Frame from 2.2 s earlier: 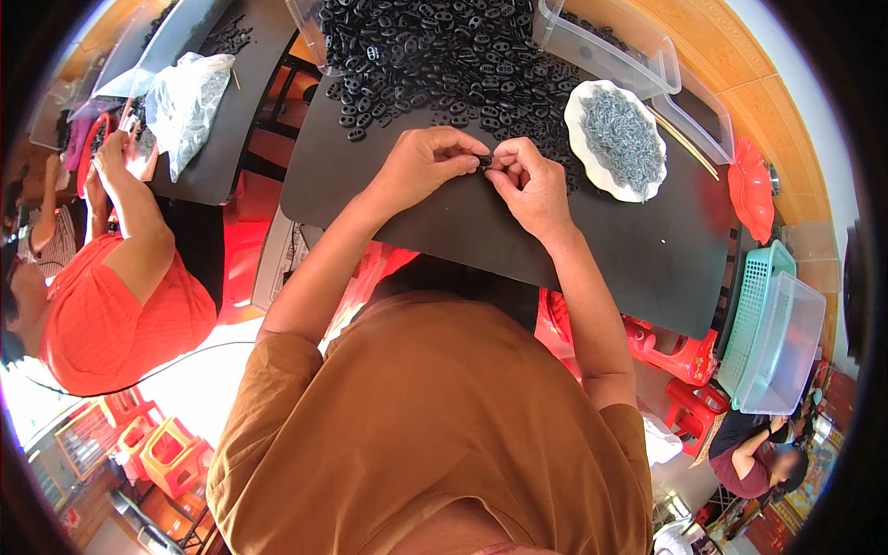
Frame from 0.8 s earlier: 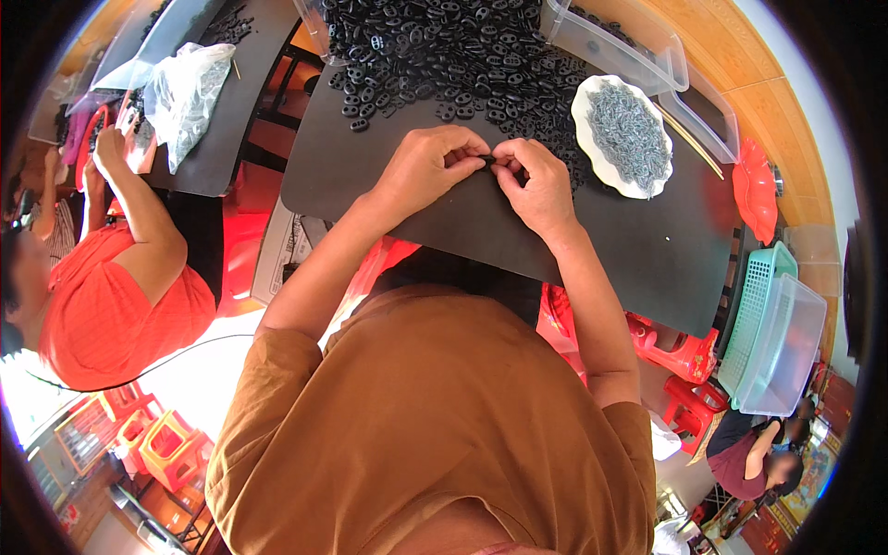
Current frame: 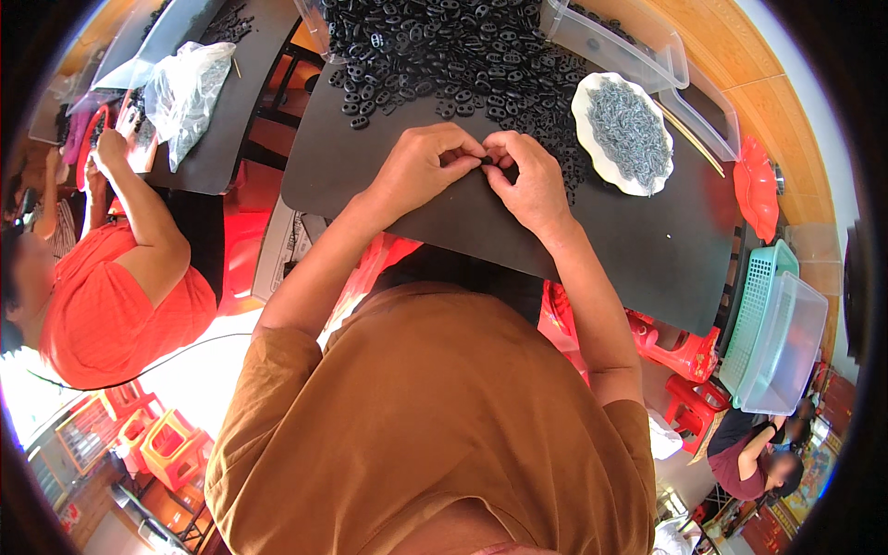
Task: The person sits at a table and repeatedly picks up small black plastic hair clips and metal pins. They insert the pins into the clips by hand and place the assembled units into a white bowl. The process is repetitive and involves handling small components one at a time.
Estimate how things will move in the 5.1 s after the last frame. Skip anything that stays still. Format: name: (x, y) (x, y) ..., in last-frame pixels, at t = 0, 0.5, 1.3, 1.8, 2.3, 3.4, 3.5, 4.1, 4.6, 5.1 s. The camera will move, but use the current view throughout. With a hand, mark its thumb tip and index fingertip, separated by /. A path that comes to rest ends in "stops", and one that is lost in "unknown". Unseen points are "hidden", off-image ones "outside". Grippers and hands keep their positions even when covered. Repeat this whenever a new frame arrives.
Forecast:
left hand: (472, 161)/(476, 151) (473, 160)/(477, 153) (470, 160)/(475, 152) (471, 161)/(475, 156) (472, 165)/(473, 162) (469, 150)/(482, 122) (466, 141)/(476, 110) (475, 158)/(490, 141) (500, 166)/(513, 152) (511, 170)/(510, 156)
right hand: (490, 167)/(490, 146) (494, 165)/(494, 150) (494, 164)/(494, 154) (493, 165)/(494, 159) (493, 168)/(497, 168) (593, 93)/(596, 79) (596, 116)/(600, 104) (600, 125)/(603, 116) (556, 158)/(558, 145) (603, 135)/(605, 124)

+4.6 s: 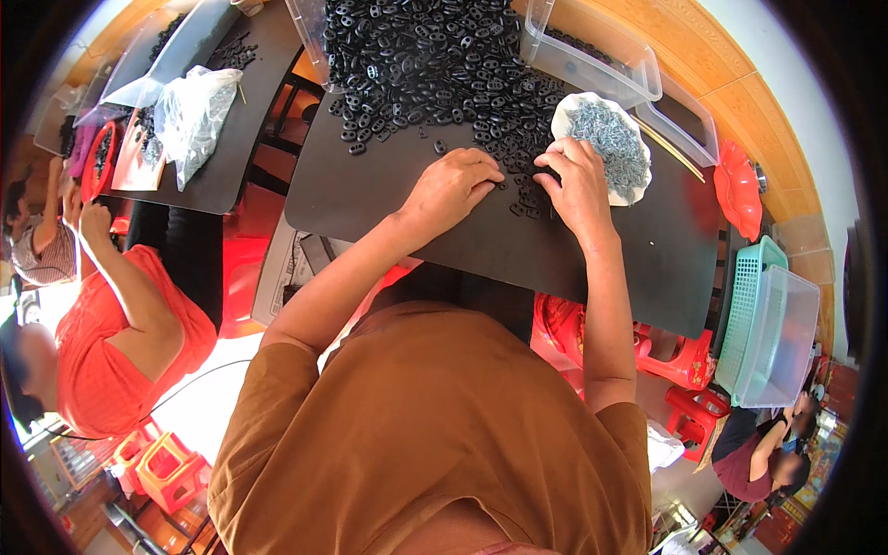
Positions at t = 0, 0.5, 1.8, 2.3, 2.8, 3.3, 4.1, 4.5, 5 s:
small black plastic clip insert: (501, 185) (502, 184) (495, 162) (494, 167) (488, 153) stops
small metal spring pin: hidden hidden hidden (588, 146) (520, 155) (496, 149) stops
left hand: (488, 187)/(499, 173) (498, 191)/(497, 178) (485, 167)/(491, 155) (485, 171)/(498, 162) (483, 153)/(488, 145) (486, 156)/(488, 149) (476, 149)/(478, 143) (483, 155)/(484, 148) (484, 156)/(483, 148)
right hand: (539, 177)/(541, 165) (582, 152)/(584, 142) (590, 141)/(584, 135) (592, 148)/(592, 143) (526, 152)/(527, 149) (499, 151)/(501, 148) stops

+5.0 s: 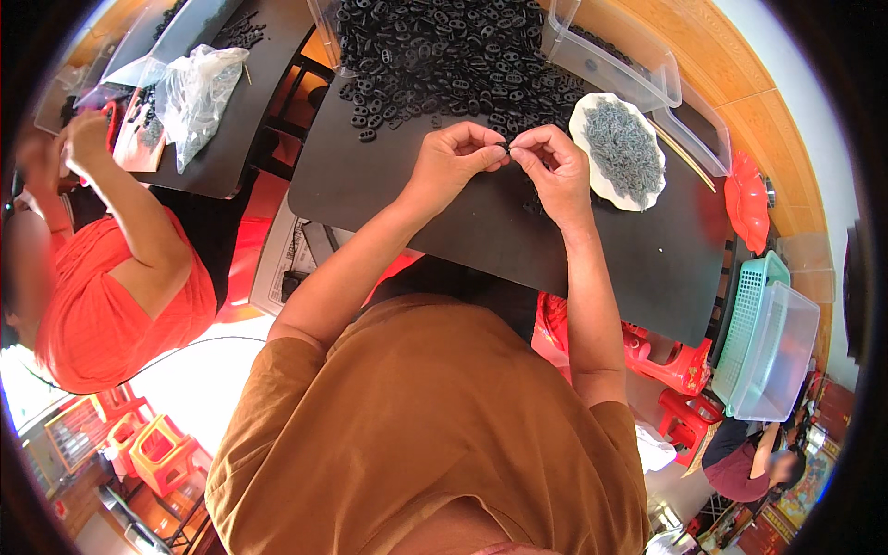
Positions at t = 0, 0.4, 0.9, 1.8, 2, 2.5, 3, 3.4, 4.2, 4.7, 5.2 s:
small black plastic clip insert: (504, 147) (504, 147) (505, 153) (504, 163) (490, 164) (493, 160) (497, 157) (498, 159) (502, 152) (506, 150) (510, 154)
small metal spring pin: (509, 147) (510, 148) (508, 153) (502, 160) (494, 159) (495, 156) (497, 154) (498, 152) (499, 148) (505, 146) (509, 150)
black oval plastic clip shell: (436, 121) (436, 121) (436, 121) (436, 121) (436, 121) (436, 121) (436, 121) (436, 121) (453, 141) (473, 141) (503, 154)
left hand: (499, 150)/(498, 142) (500, 150)/(499, 143) (502, 160)/(501, 155) (471, 170)/(475, 164) (470, 154)/(473, 143) (488, 159)/(488, 159) (488, 154)/(491, 156) (488, 157)/(493, 157) (453, 150)/(459, 136) (467, 142)/(470, 133) (496, 156)/(501, 146)
right hand: (514, 150)/(518, 146) (516, 148)/(520, 145) (514, 155)/(517, 155) (504, 166)/(509, 161) (492, 169)/(496, 164) (496, 168)/(497, 158) (501, 160)/(501, 156) (501, 161)/(499, 154) (506, 155)/(505, 149) (512, 153)/(511, 147) (515, 155)/(515, 148)

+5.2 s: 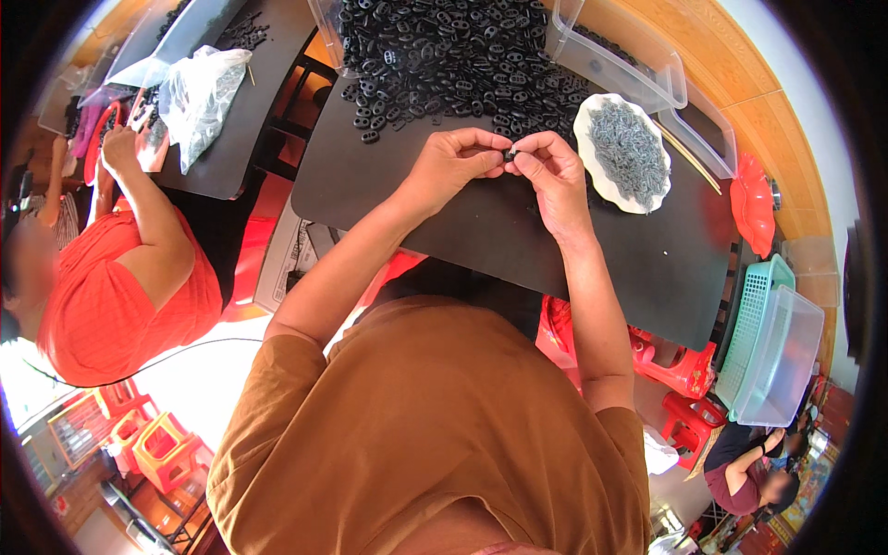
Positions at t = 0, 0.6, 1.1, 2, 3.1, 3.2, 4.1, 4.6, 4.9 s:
small black plastic clip insert: (513, 155) (509, 158) (502, 158) (499, 160) (492, 165) stops
black oval plastic clip shell: (506, 155) (500, 162) (487, 146) (492, 152) (489, 165) stops
left hand: (500, 157)/(505, 147) (495, 169)/(502, 156) (481, 146)/(486, 136) (482, 153)/(490, 141) (478, 166)/(483, 159) stops
right hand: (518, 156)/(519, 149) (515, 159)/(515, 151) (506, 160)/(506, 156) (502, 165)/(502, 158) (493, 171)/(498, 160) stops

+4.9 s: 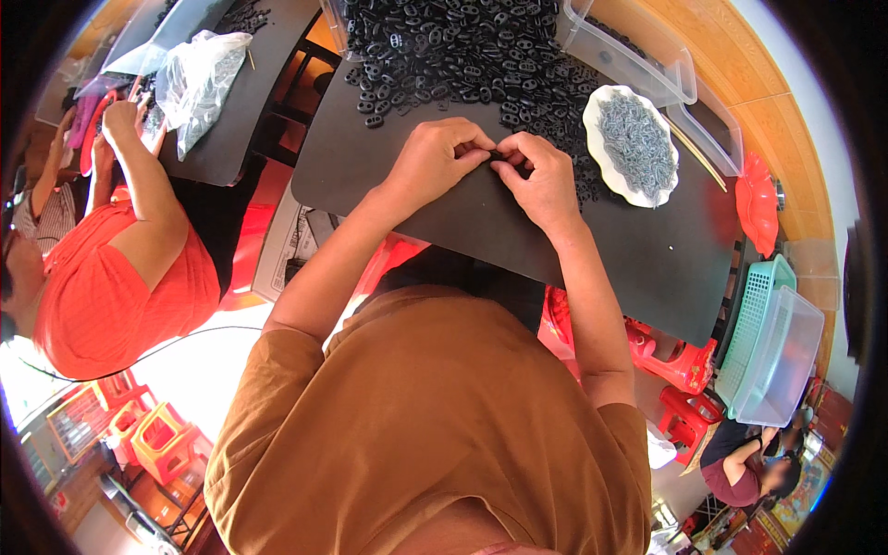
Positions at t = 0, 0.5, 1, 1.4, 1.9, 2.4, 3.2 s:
small black plastic clip insert: (498, 155) (495, 154) (497, 151) (499, 148) (648, 11) hidden hidden
black oval plastic clip shell: (495, 155) (493, 154) (492, 157) (496, 148) (648, 11) hidden hidden
left hand: (484, 153)/(488, 144) (481, 155)/(486, 148) (482, 153)/(484, 149) (485, 150)/(488, 141) (449, 154)/(457, 124) (475, 160)/(486, 150) (488, 148)/(488, 133)
right hand: (501, 160)/(505, 151) (500, 159)/(506, 156) (502, 160)/(506, 159) (510, 154)/(511, 146) (660, 21)/(661, 9) (554, 122)/(556, 114) (621, 139)/(623, 138)

